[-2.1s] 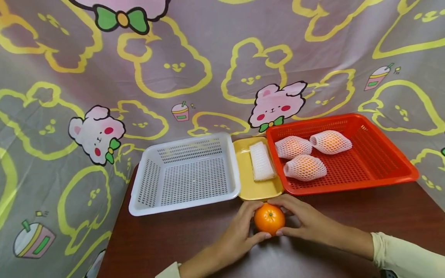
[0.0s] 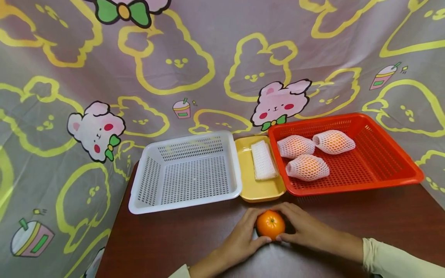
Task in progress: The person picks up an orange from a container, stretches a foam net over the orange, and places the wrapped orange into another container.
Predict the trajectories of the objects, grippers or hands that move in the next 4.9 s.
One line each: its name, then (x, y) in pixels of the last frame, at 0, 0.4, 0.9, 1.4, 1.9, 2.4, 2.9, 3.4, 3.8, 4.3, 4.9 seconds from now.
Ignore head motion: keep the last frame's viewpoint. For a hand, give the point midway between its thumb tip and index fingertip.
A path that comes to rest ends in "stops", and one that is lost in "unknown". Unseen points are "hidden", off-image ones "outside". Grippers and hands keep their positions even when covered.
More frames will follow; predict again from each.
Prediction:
white foam net sleeve: (264, 160) (264, 160) (264, 160) (257, 178) (253, 165) (258, 167) (281, 197) (272, 204) (271, 205) (275, 202) (276, 204)
left hand: (271, 226) (270, 227) (270, 227) (270, 226) (271, 225) (269, 216) (263, 198) stops
right hand: (271, 225) (265, 198) (258, 155) (256, 147) (256, 149) (259, 157) (269, 193) (274, 198) (269, 203) (269, 207) (267, 208)

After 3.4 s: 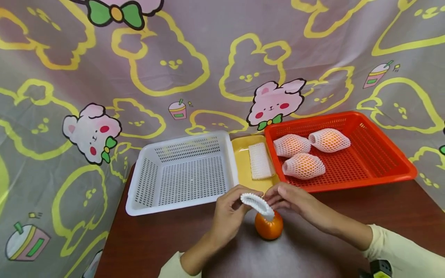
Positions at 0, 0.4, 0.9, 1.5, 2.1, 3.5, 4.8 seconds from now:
white foam net sleeve: (257, 205) (258, 205) (262, 202) (263, 204) (269, 201) (265, 214) (266, 212)
left hand: (259, 199) (260, 199) (261, 200) (261, 197) (260, 199) (250, 210) (252, 209)
right hand: (270, 197) (265, 203) (265, 206) (263, 207) (268, 202) (280, 205) (279, 203)

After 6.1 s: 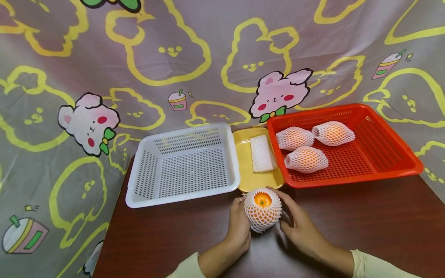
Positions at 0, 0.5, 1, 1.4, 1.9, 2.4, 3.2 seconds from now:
orange: (263, 208) (266, 203) (269, 198) (270, 197) (283, 195) (342, 152) (347, 159)
white foam net sleeve: (263, 210) (266, 206) (269, 202) (270, 200) (283, 197) (340, 152) (345, 158)
left hand: (250, 197) (249, 195) (260, 191) (263, 191) (273, 194) (296, 190) (301, 185)
right hand: (273, 205) (268, 203) (273, 196) (275, 193) (286, 194) (342, 157) (344, 159)

